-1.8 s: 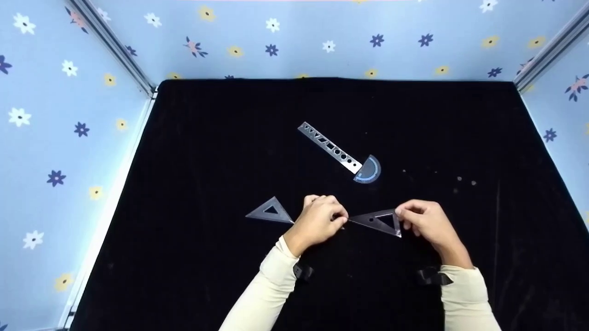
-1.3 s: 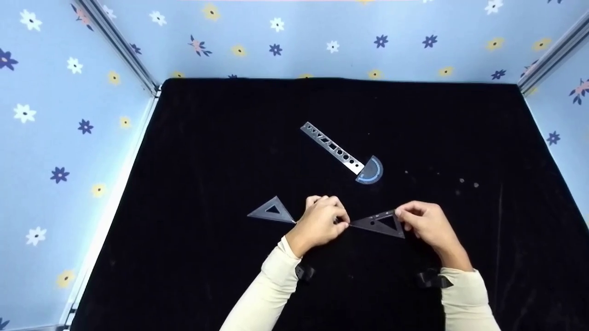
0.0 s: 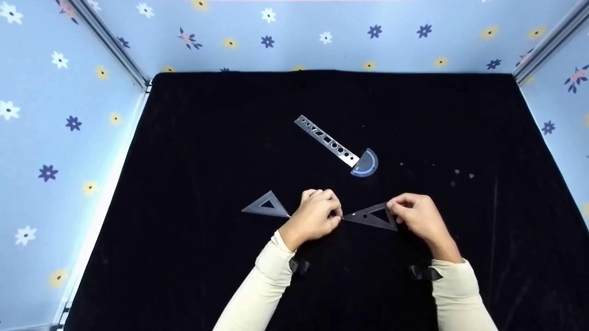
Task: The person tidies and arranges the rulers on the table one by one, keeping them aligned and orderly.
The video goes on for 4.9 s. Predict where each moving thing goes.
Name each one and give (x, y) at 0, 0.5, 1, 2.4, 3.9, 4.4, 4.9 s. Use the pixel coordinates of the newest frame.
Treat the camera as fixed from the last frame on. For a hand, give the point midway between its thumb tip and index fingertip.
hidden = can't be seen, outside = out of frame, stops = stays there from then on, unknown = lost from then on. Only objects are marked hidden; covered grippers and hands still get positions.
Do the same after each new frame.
left hand: (332, 213) (335, 216) (335, 216) (337, 214) (309, 174) (304, 158) (302, 146)
right hand: (381, 202) (385, 204) (384, 203) (386, 196) (358, 169) (353, 159) (354, 156)

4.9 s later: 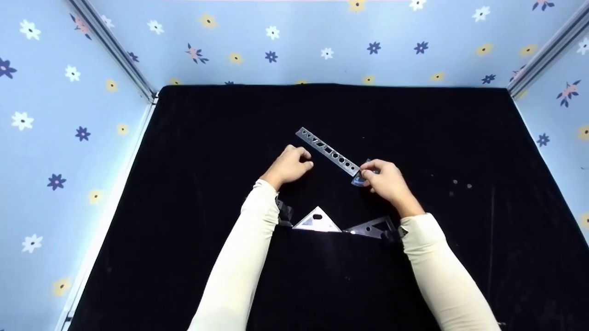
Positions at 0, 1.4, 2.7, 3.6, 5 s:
straight stencil ruler: (328, 152) (328, 151) (325, 157) (324, 163) (368, 184)
left hand: (304, 157) (295, 139) (287, 137) (282, 144) (325, 158)
right hand: (355, 167) (355, 167) (356, 166) (362, 166) (409, 193)

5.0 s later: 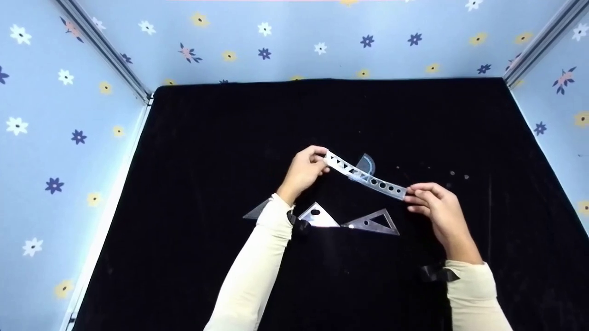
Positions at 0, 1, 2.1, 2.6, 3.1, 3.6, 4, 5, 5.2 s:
straight stencil ruler: (364, 178) (388, 190) (401, 190) (406, 192) (414, 189) stops
left hand: (321, 153) (353, 153) (373, 153) (381, 153) (386, 153) (389, 152) (388, 154) (394, 166) (393, 168)
right hand: (405, 185) (418, 218) (423, 238) (424, 241) (428, 240) (430, 240) (430, 239) (430, 236) (429, 233)

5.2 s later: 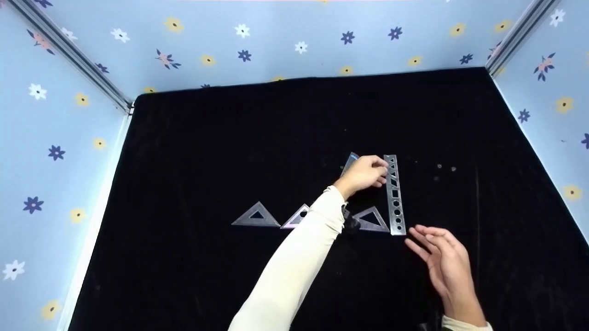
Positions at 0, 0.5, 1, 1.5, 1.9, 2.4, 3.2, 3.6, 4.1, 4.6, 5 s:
straight stencil ruler: (395, 194) (392, 195) (390, 191) (392, 188) (381, 204) stops
blue semicircular protractor: (352, 160) (352, 160) (352, 160) (352, 160) (352, 160) (352, 160) (352, 160) (352, 160) (350, 170) stops
left hand: (380, 164) (379, 167) (380, 167) (381, 170) (379, 169) (350, 161) (332, 162) (333, 166) (332, 172) stops
right hand: (417, 229) (416, 221) (417, 219) (420, 220) (421, 220) (411, 215) (375, 185) (369, 172) (362, 156) (354, 156) (350, 157)

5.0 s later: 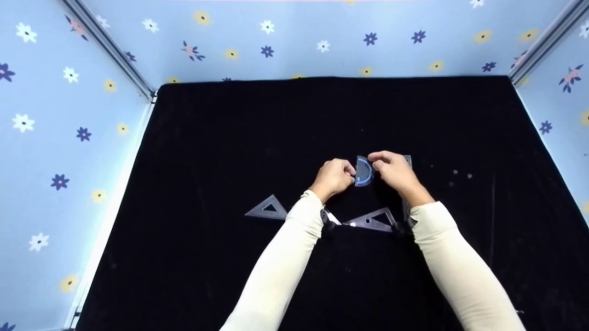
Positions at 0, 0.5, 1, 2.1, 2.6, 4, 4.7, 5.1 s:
blue semicircular protractor: (364, 171) (356, 173) (356, 172) (356, 176) (353, 172) (350, 171) (353, 168) (350, 166)
left hand: (346, 172) (340, 162) (344, 162) (343, 162) (335, 160) (329, 162) stops
right hand: (365, 157) (360, 155) (358, 175) (351, 182) (355, 179) (359, 177) (362, 170) (359, 168)

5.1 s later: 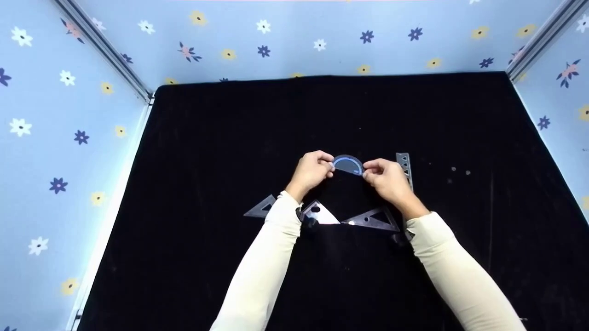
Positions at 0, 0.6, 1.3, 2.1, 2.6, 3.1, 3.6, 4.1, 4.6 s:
blue semicircular protractor: (348, 165) (335, 167) (316, 172) (293, 178) (276, 181) (259, 187) (244, 192) (231, 198) (226, 202)
left hand: (327, 159) (311, 163) (293, 167) (272, 172) (256, 176) (238, 180) (223, 184) (210, 189) (205, 193)
right hand: (357, 167) (345, 169) (327, 173) (305, 182) (287, 188) (270, 194) (253, 199) (239, 206) (234, 214)

